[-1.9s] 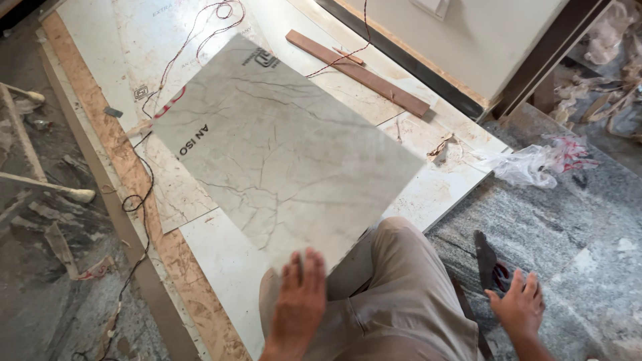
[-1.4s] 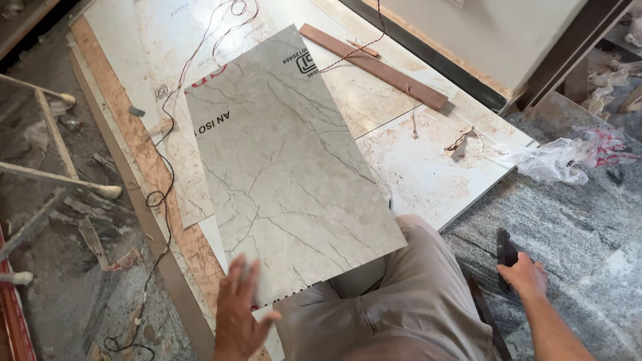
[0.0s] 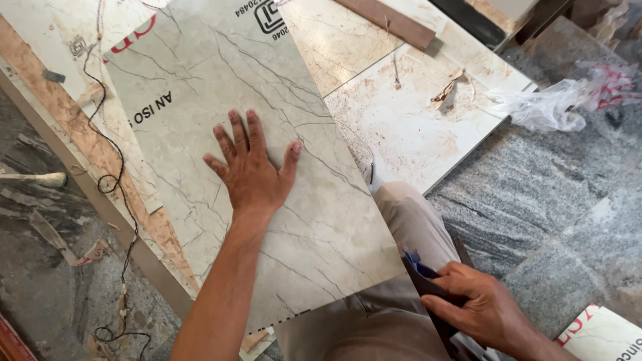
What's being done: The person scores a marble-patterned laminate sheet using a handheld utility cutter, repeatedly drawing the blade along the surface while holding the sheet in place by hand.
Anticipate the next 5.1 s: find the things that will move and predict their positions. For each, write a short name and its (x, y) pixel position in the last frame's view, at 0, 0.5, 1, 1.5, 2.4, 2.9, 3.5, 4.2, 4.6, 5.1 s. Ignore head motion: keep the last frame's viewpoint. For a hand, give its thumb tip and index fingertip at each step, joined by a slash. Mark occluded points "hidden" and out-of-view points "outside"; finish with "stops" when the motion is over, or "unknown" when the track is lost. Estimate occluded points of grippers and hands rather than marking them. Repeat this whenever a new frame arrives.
marble-patterned laminate panel: (246, 150) (249, 132) (262, 124) (261, 119) (262, 113) (285, 107) (280, 115) (278, 126) (282, 121) (269, 118)
blue metal hand plane: (431, 291) (373, 185) (379, 185) (430, 286) (398, 224) (435, 181) (418, 272) (385, 196) (406, 240) (418, 276)
left hand: (298, 145)/(247, 114) (298, 140)/(249, 106) (299, 135)/(251, 103) (299, 132)/(252, 101) (296, 128)/(247, 101) (392, 269)/(389, 224) (359, 254)/(354, 210) (361, 256)/(364, 221) (369, 256)/(368, 224) (357, 257)/(358, 226)
right hand: (424, 295)/(423, 285) (373, 190)/(379, 192) (375, 190)/(388, 192) (418, 295)/(418, 281) (392, 236)/(400, 229) (430, 177)/(428, 175) (420, 281)/(411, 267) (388, 202)/(391, 200) (405, 249)/(405, 237) (415, 289)/(415, 279)

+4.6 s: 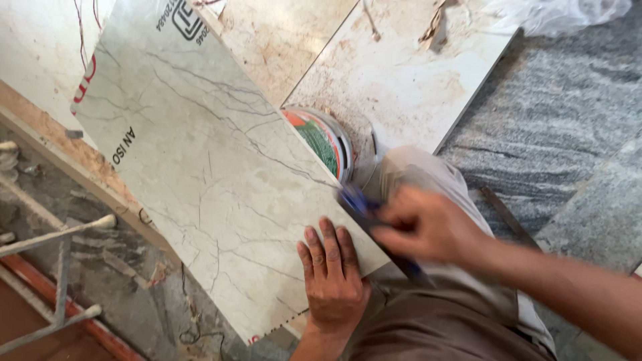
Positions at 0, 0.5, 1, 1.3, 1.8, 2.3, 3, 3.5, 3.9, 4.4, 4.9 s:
marble-patterned laminate panel: (211, 155) (198, 158) (209, 167) (195, 169) (203, 170) (205, 157) (208, 157) (203, 153) (199, 163) stops
blue metal hand plane: (379, 231) (399, 266) (294, 150) (408, 287) (297, 140) (450, 221) (395, 265) (382, 258) (328, 202) (286, 153) (380, 263)
left hand: (350, 255)/(337, 226) (339, 259)/(328, 230) (338, 260)/(331, 232) (335, 262)/(326, 236) (362, 275)/(338, 244) (405, 282)/(378, 268) (335, 252)/(283, 193) (303, 224)/(242, 184) (305, 232)/(241, 191) (309, 237)/(244, 190) (310, 237)/(245, 189)
right hand: (383, 237)/(383, 223) (403, 277)/(403, 265) (296, 157)/(303, 150) (402, 290)/(392, 271) (299, 139)/(302, 131) (452, 220)/(450, 216) (403, 275)/(389, 258) (385, 266)/(379, 249) (333, 210)/(341, 199) (290, 159)/(301, 150) (375, 269)/(372, 257)

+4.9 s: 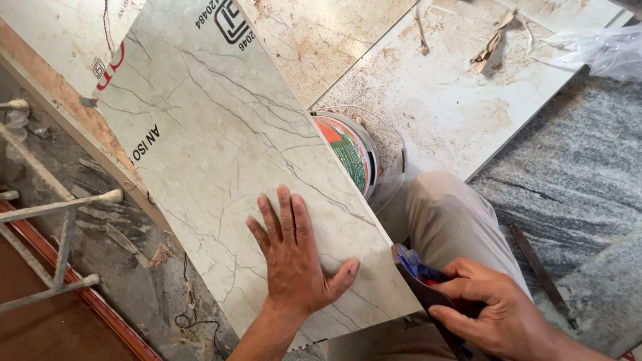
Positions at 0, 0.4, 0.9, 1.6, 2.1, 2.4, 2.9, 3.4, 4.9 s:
marble-patterned laminate panel: (243, 162) (254, 179) (265, 201) (221, 177) (202, 166) (206, 165) (209, 164) (188, 146) (211, 161)
blue metal hand plane: (431, 296) (298, 90) (428, 248) (290, 88) (253, 55) (270, 90) (240, 20) (280, 46) outside
left hand: (356, 258)/(291, 199) (370, 269)/(305, 204) (250, 92)/(221, 75) (219, 78)/(196, 70) (223, 82)/(198, 69) (228, 87)/(205, 73) (234, 90)/(212, 74) (274, 65)/(213, 20) (231, 98)/(207, 80)
right hand: (427, 302)/(421, 287) (299, 99)/(307, 99) (441, 267)/(432, 253) (292, 91)/(308, 92) (259, 56)/(277, 60) (265, 88)/(281, 89) (230, 10)/(245, 19) (277, 15)/(279, 27) outside

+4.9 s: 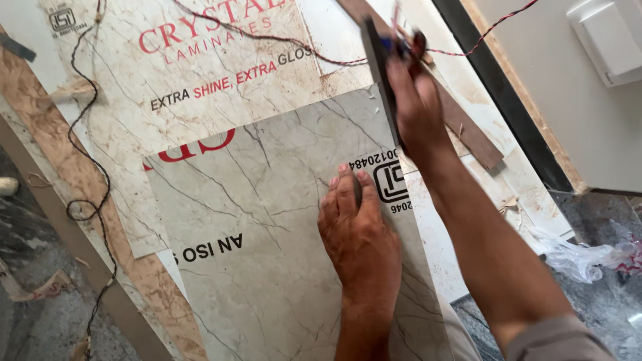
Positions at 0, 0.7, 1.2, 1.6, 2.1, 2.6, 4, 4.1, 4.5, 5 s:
marble-patterned laminate panel: (311, 261) (307, 260) (309, 257) (308, 262) (310, 253) (302, 250) (331, 264) (335, 267) (334, 265) (340, 262)
blue metal hand plane: (391, 75) (417, 157) (403, 94) (383, 43) (397, 82) (424, 190) (453, 263) (435, 189) (439, 215) (438, 139)
left hand: (372, 208)/(359, 173) (376, 210)/(363, 172) (377, 207)/(364, 168) (378, 214)/(365, 173) (379, 209)/(369, 168) (377, 208)/(367, 165) (392, 140)/(392, 129) (390, 145)/(394, 130) (394, 140)/(395, 130) (402, 140)/(404, 128)
right hand: (393, 60)/(385, 55) (416, 140)/(404, 115) (407, 90)/(392, 81) (385, 38)/(376, 49) (403, 74)/(392, 85) (420, 178)/(407, 149) (458, 268)/(442, 248) (444, 193)/(428, 190) (449, 221)/(443, 188) (447, 150)/(430, 141)

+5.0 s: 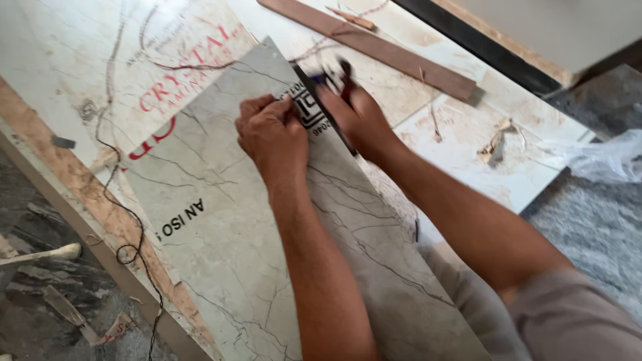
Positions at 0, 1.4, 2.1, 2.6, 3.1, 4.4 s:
marble-patterned laminate panel: (291, 226) (311, 222) (301, 200) (294, 213) (279, 209) (271, 209)
blue metal hand plane: (326, 98) (466, 279) (469, 277) (344, 108) (272, 34) (259, 18)
left hand: (291, 109)/(291, 101) (307, 60)/(300, 60) (305, 36)/(296, 48) (301, 107)/(265, 85) (284, 105)/(248, 84) (282, 103)/(248, 81)
right hand: (330, 101)/(329, 105) (466, 279)/(477, 266) (473, 275)/(481, 261) (346, 104)/(353, 115) (266, 23)/(271, 45) (255, 8)/(264, 32)

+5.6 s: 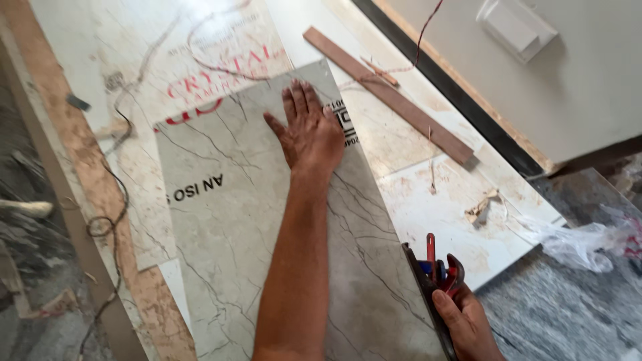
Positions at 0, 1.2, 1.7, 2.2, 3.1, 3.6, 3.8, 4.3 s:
marble-patterned laminate panel: (296, 221) (332, 256) (353, 270) (341, 265) (327, 254) (306, 234) (307, 236) (296, 231)
blue metal hand plane: (433, 286) (507, 340) (489, 348) (482, 359) (456, 267) (349, 98) (343, 98) (371, 140)
left hand: (325, 109)/(302, 83) (432, 204)/(401, 200) (482, 317)/(438, 291) (431, 224)/(405, 193) (359, 133)/(341, 112) (330, 142)/(303, 118) (328, 142)/(300, 118) (324, 136)/(298, 112)
right hand: (434, 279)/(436, 254) (518, 340)/(508, 336) (497, 349)/(490, 349) outside/(481, 358) (461, 269)/(457, 259) (349, 88)/(348, 107) (345, 91)/(339, 103) (370, 133)/(367, 143)

